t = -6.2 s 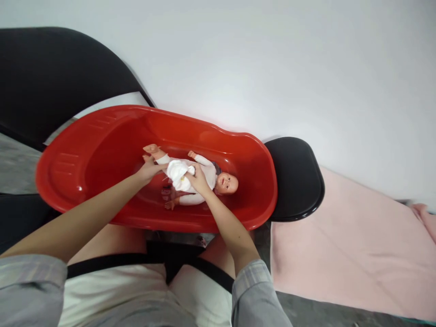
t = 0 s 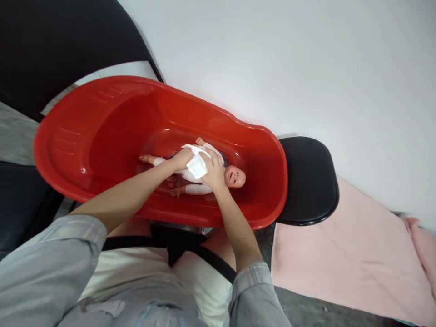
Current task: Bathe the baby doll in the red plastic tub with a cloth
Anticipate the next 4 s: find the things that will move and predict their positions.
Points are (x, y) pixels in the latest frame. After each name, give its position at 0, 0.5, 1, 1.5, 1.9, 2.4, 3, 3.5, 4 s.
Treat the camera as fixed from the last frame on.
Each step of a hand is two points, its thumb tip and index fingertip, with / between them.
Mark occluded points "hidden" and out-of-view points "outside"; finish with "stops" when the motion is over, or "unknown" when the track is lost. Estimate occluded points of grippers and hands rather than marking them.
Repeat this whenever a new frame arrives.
right hand: (197, 166)/(197, 153) (198, 166)/(206, 153) (195, 167)/(205, 152) (200, 165)/(200, 153) (205, 163)/(203, 152) stops

